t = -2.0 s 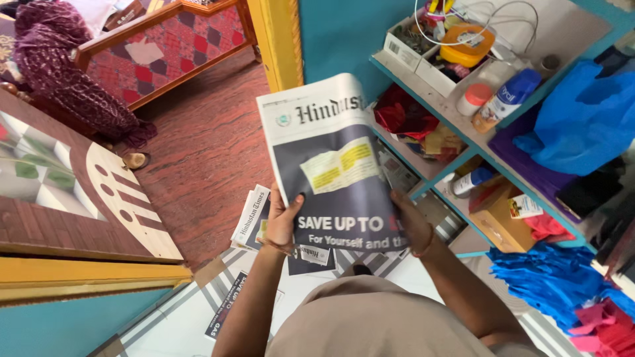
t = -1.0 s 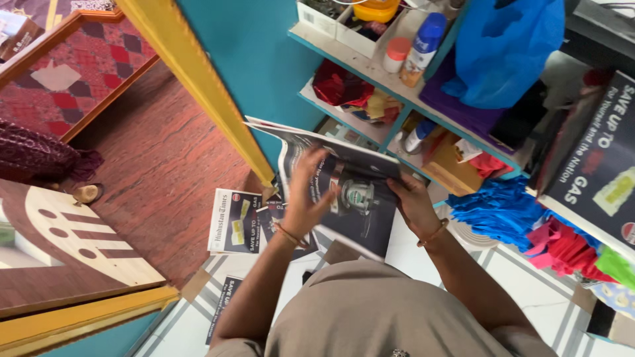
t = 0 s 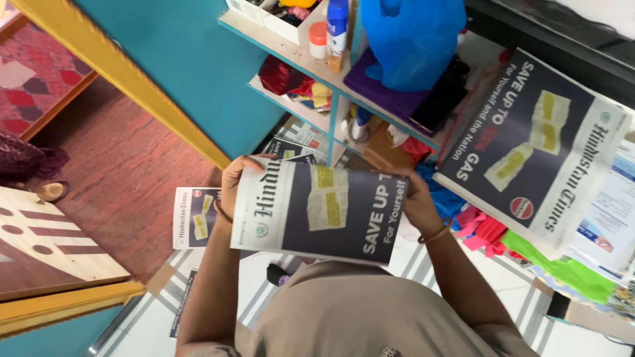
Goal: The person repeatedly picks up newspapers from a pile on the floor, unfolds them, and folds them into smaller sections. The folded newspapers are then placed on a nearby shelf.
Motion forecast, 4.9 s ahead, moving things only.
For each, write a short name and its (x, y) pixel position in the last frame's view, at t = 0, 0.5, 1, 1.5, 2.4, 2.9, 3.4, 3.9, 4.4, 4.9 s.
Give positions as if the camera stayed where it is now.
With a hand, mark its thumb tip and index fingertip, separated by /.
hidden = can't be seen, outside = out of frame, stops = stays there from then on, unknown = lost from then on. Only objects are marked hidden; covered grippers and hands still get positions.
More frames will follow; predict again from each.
Hindustan Times newspaper: (319, 210) (317, 222) (317, 184) (271, 193) (340, 242) (401, 228) (479, 149) (475, 149) (491, 154) (491, 154)
left hand: (266, 175)/(263, 173) (264, 177)/(260, 172) (208, 146)/(241, 128) (270, 199)/(291, 193) (307, 188)/(297, 144) (342, 164)/(354, 150) (445, 114)/(448, 81) (449, 115)/(446, 90) (444, 111)/(443, 84) (272, 188)/(266, 176)
right hand: (386, 194)/(387, 174) (392, 202)/(400, 195) (379, 227)/(391, 205) (328, 251)/(347, 217) (377, 256)/(384, 238) (452, 266)/(459, 253) (529, 177)/(562, 158) (532, 172)/(548, 160) (540, 185)/(582, 169) (420, 188)/(435, 165)

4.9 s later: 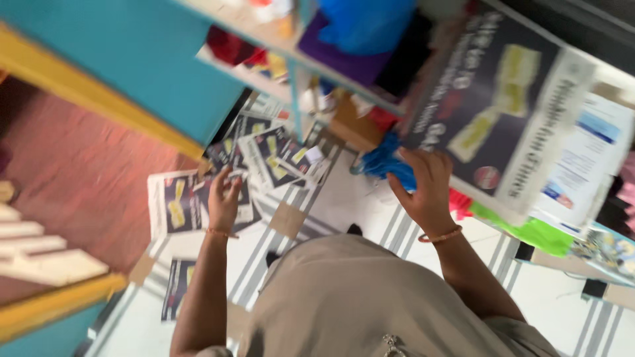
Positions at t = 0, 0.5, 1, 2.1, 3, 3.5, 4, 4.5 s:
Hindustan Times newspaper: (300, 161) (300, 161) (300, 161) (293, 154) (274, 152) (233, 163) (216, 127) (210, 169)
left hand: (239, 181)/(230, 169) (154, 234)/(145, 225) (156, 241)/(150, 234) (230, 198)/(222, 192) (232, 198)/(226, 193) (201, 172)/(197, 165) (143, 152)/(133, 131) (136, 189)/(123, 162)
right hand: (389, 175)/(402, 152) (248, 214)/(239, 182) (253, 231)/(241, 211) (276, 169)/(275, 160) (266, 134)/(262, 132) (224, 165)/(217, 155) (146, 194)/(126, 187) (250, 140)/(247, 143)

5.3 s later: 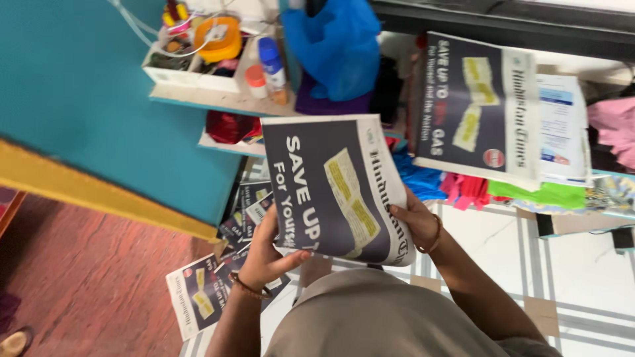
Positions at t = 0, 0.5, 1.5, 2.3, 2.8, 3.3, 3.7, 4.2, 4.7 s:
Hindustan Times newspaper: (337, 188) (442, 140) (464, 110) (436, 136) (426, 140) (414, 154) (414, 155) (471, 103) (457, 108)
left hand: (309, 253)/(290, 200) (391, 157)/(373, 116) (408, 117)/(392, 77) (370, 157)/(373, 137) (363, 152)/(365, 130) (355, 157)/(356, 134) (365, 153)/(365, 123) (410, 102)/(395, 64) (405, 102)/(406, 82)
right hand: (391, 208)/(381, 179) (486, 181)/(502, 143) (517, 125)/(521, 122) (422, 223)/(412, 212) (400, 232)/(397, 222) (473, 177)/(485, 163) (468, 194)/(472, 172) (529, 123)/(537, 99) (494, 124)/(507, 103)

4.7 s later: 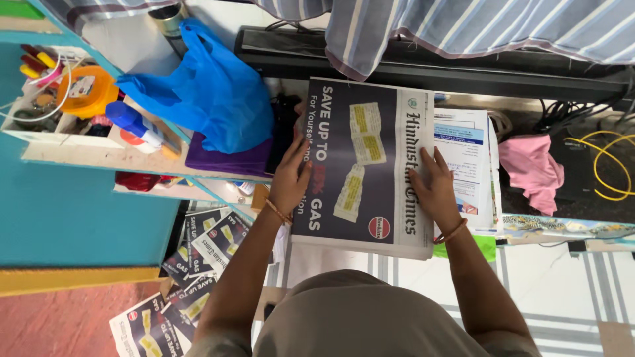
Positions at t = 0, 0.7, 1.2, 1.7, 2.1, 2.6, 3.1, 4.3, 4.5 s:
Hindustan Times newspaper: (364, 167) (372, 150) stops
Hindustan Times newspaper: (224, 241) (224, 241) (224, 241) (224, 241) (224, 241) (224, 241) (232, 228) (143, 325) (114, 323)
left hand: (310, 163)/(308, 141) (239, 214)/(229, 193) (172, 330)/(157, 317) outside outside (205, 330)/(199, 323) (223, 307)/(219, 301) (179, 355)/outside outside
right hand: (410, 174)/(422, 150) (435, 173)/(464, 142) (267, 247)/(258, 215) (259, 331)/(240, 315) (260, 315)/(247, 307) (269, 271)/(267, 269) (251, 258)/(245, 260) (155, 285)/(156, 284) (118, 285)/(114, 283)

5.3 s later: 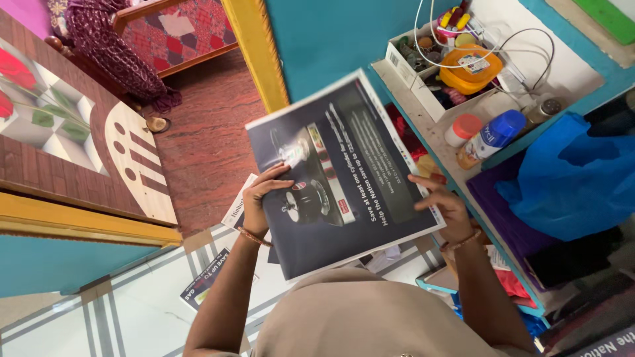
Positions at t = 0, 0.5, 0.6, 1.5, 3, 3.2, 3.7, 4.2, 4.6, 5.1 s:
Hindustan Times newspaper: (342, 177) (341, 195) (339, 198) (322, 222) (348, 233) (363, 237) (437, 255) (528, 350) outside (628, 356)
left hand: (292, 198)/(292, 184) (285, 208)/(288, 201) (283, 209)/(284, 200) (297, 216)/(288, 203) (301, 209)/(318, 211) (309, 214)/(323, 212) (406, 330)/(448, 304) (448, 290)/(469, 268) (596, 339)/(633, 317) (633, 302)/outside
right hand: (419, 211)/(418, 208) (408, 190)/(418, 157) (405, 192)/(441, 159) (353, 219)/(357, 217) (383, 236)/(387, 240) (412, 254)/(416, 255) (435, 312)/(467, 290) outside outside outside

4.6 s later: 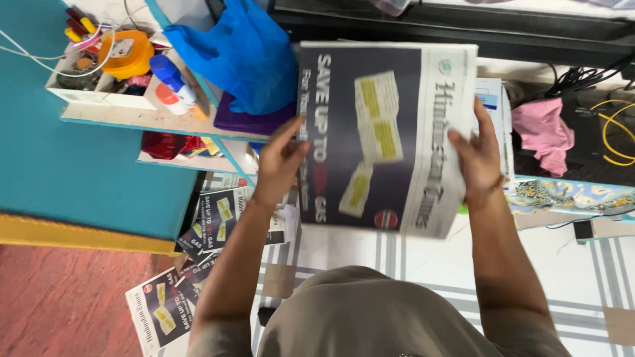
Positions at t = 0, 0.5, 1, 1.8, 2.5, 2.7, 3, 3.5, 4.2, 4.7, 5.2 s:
Hindustan Times newspaper: (385, 139) (383, 120) (381, 122) (396, 114) (396, 114) (396, 114) (396, 114) hidden hidden hidden hidden
left hand: (308, 149)/(302, 120) (335, 100)/(333, 84) (337, 99)/(333, 82) (279, 139)/(275, 123) (187, 331)/(181, 322) (185, 343)/(180, 333) (180, 353)/(174, 344) (176, 336)/(169, 328) (208, 297)/(204, 289) (218, 293)/(215, 288) (217, 290)/(213, 285)
right hand: (452, 135)/(473, 101) (433, 109)/(438, 90) (424, 112)/(448, 88) (486, 116)/(504, 100) (271, 248)/(260, 230) (253, 275)/(240, 257) (257, 292)/(241, 273) (251, 269)/(237, 254) (250, 243)/(246, 236) (236, 252)/(225, 234) (227, 229)/(230, 229)

